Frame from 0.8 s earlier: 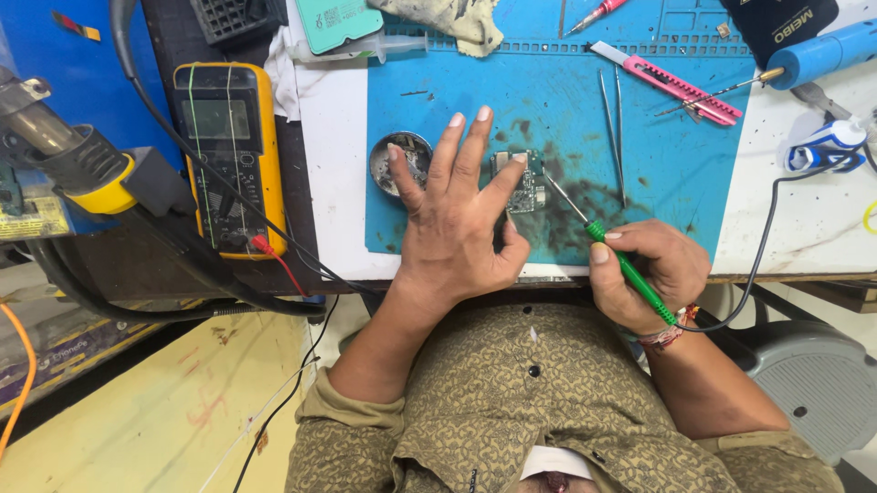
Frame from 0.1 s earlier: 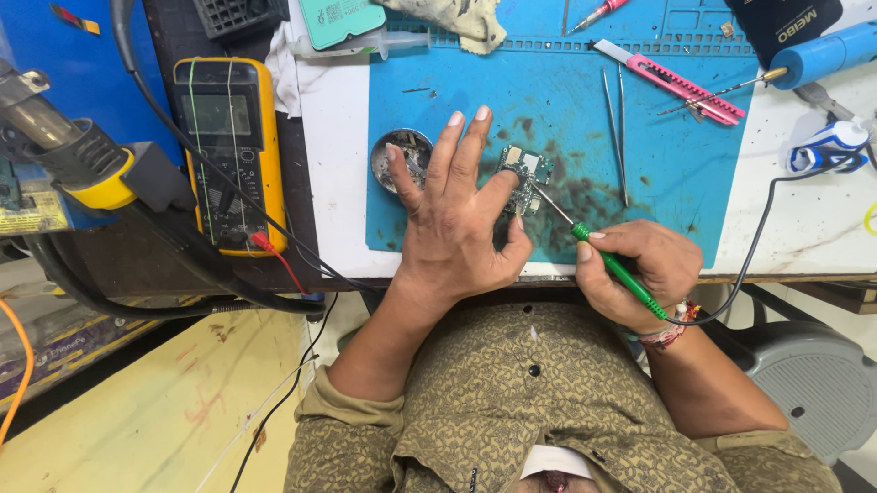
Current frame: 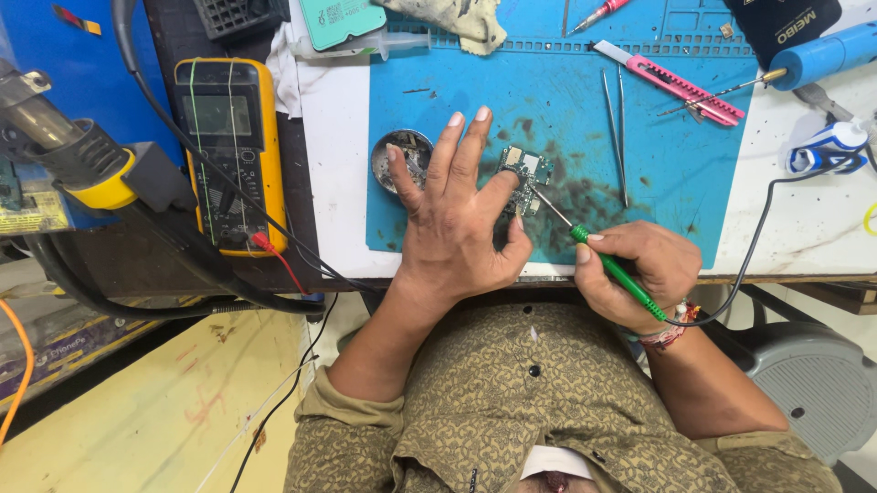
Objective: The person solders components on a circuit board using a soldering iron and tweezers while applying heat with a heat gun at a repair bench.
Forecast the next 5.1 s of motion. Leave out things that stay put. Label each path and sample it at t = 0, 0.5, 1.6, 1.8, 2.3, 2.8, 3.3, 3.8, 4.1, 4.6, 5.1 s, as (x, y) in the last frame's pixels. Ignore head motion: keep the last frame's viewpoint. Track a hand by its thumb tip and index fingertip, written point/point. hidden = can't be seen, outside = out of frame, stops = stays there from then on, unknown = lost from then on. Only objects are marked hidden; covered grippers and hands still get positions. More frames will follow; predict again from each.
green soldering iron: (600, 255) (601, 254) (603, 253) (602, 253) (603, 254) (616, 251) (621, 244) (614, 256) stops
left hand: (518, 219)/(508, 187) (518, 218)/(508, 186) (518, 219)/(508, 187) (518, 218)/(508, 187) (515, 219)/(507, 187) (523, 218)/(500, 182) (530, 222)/(505, 170) (528, 225)/(512, 189) stops
right hand: (585, 241)/(598, 237) (586, 240)/(600, 237) (586, 240)/(600, 236) (586, 240)/(600, 237) (585, 240)/(600, 237) (601, 237)/(615, 231) (601, 234)/(621, 224) (598, 239)/(613, 235) (593, 242)/(609, 238) stops

